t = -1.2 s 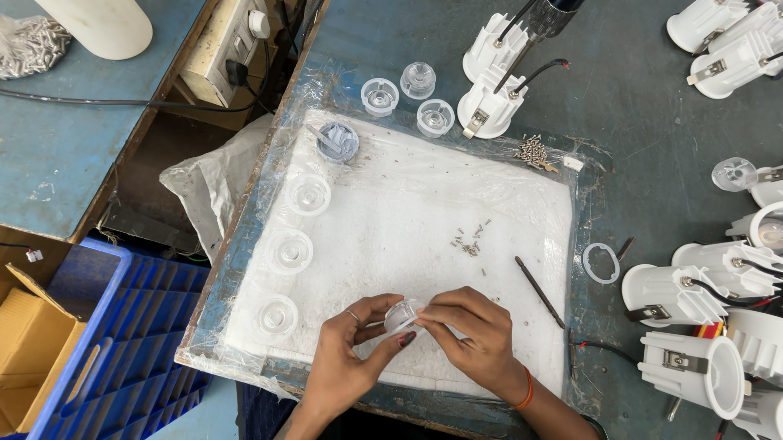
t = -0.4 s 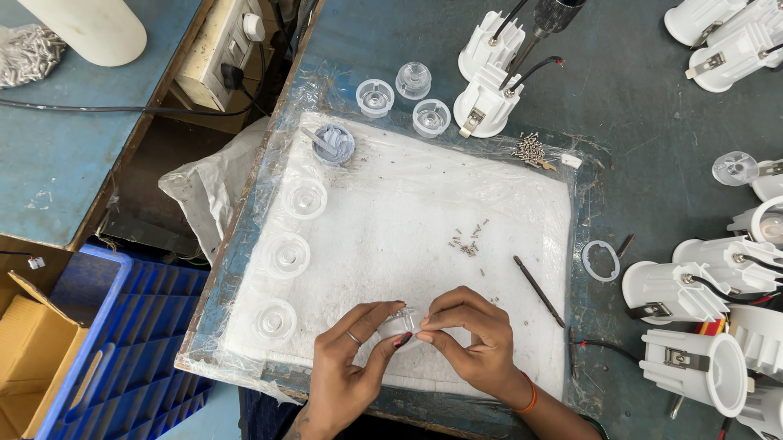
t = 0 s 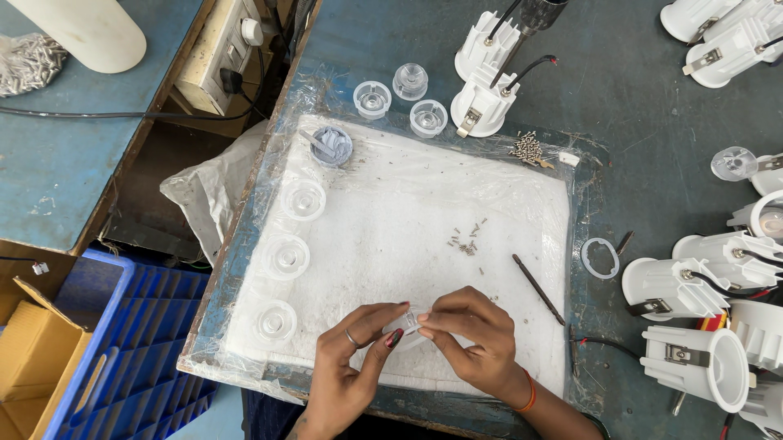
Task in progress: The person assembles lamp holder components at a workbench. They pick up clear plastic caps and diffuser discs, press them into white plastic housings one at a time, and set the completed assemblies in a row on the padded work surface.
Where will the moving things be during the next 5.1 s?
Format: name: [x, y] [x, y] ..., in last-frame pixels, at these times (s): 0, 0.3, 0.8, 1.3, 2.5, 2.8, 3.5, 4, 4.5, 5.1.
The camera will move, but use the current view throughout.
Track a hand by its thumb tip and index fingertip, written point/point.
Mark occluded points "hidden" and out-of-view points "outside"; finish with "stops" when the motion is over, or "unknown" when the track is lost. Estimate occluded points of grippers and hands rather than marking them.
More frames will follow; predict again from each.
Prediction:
clear plastic lens cap with translucent rim: [406, 328] [407, 325] [408, 329] [410, 327] [397, 316] [406, 319] [402, 310] [401, 305] [406, 297] [408, 295]
left hand: [396, 334]/[405, 306] [395, 338]/[413, 317] [390, 344]/[420, 325] [404, 344]/[416, 326] [373, 315]/[377, 293] [386, 325]/[388, 305] [381, 313]/[384, 285] [390, 323]/[387, 287] [390, 315]/[384, 282] [402, 324]/[390, 281]
right hand: [420, 330]/[424, 320] [422, 333]/[428, 326] [423, 338]/[433, 330] [422, 341]/[431, 332] [424, 321]/[420, 302] [432, 323]/[429, 302] [427, 321]/[418, 285] [429, 318]/[421, 283] [421, 321]/[418, 274] [427, 312]/[418, 274]

